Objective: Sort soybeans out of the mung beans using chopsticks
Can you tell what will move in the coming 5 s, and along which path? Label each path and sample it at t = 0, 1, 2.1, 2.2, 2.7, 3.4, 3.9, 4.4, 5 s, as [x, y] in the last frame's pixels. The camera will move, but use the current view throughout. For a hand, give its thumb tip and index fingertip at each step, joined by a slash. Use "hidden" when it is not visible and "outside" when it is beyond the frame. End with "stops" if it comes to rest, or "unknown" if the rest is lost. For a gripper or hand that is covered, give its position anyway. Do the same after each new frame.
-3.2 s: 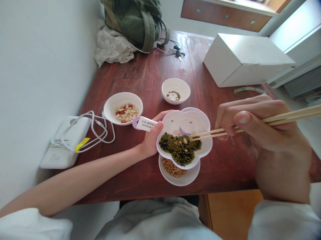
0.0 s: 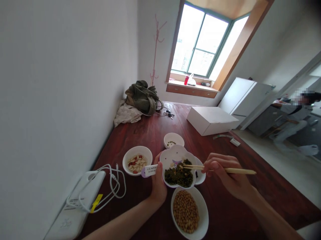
flower-shaped bowl of mung beans: [178, 167] [180, 170] [181, 174] [181, 174] [180, 170] [180, 170] [181, 171] stops
pair of wooden chopsticks: [219, 169] [208, 158] [183, 137] [185, 138] [215, 157] [215, 161] [218, 161] [218, 166] [214, 153]
left hand: [160, 159]/[164, 152] [160, 160]/[167, 154] [163, 162]/[171, 155] [163, 162]/[171, 155] [160, 161]/[168, 153] [161, 161]/[169, 155] stops
right hand: [209, 163]/[205, 175] [204, 154]/[203, 165] [180, 129]/[176, 146] [183, 130]/[178, 146] [213, 153]/[209, 168] [205, 158]/[209, 170] [213, 158]/[211, 171] [203, 166]/[209, 175] [212, 145]/[212, 161]

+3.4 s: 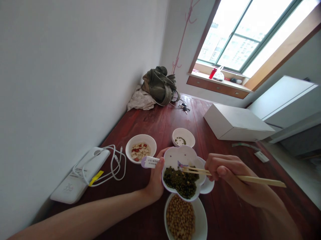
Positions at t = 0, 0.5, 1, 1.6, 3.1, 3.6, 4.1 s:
flower-shaped bowl of mung beans: [182, 172] [183, 173] [183, 173] [184, 176] [180, 162] [185, 156] hidden
pair of wooden chopsticks: [232, 177] [236, 179] [234, 185] [234, 169] [240, 162] [225, 163] outside
left hand: [162, 155]/[173, 151] [163, 157]/[173, 152] [163, 155]/[174, 151] [163, 156]/[174, 153] [159, 153]/[166, 147] [173, 155]/[170, 146] unknown
right hand: [218, 170]/[218, 184] [229, 173]/[222, 187] [212, 178]/[217, 191] [233, 157]/[226, 177] [261, 160]/[234, 162] [229, 164]/[215, 160] [255, 228]/[249, 230]

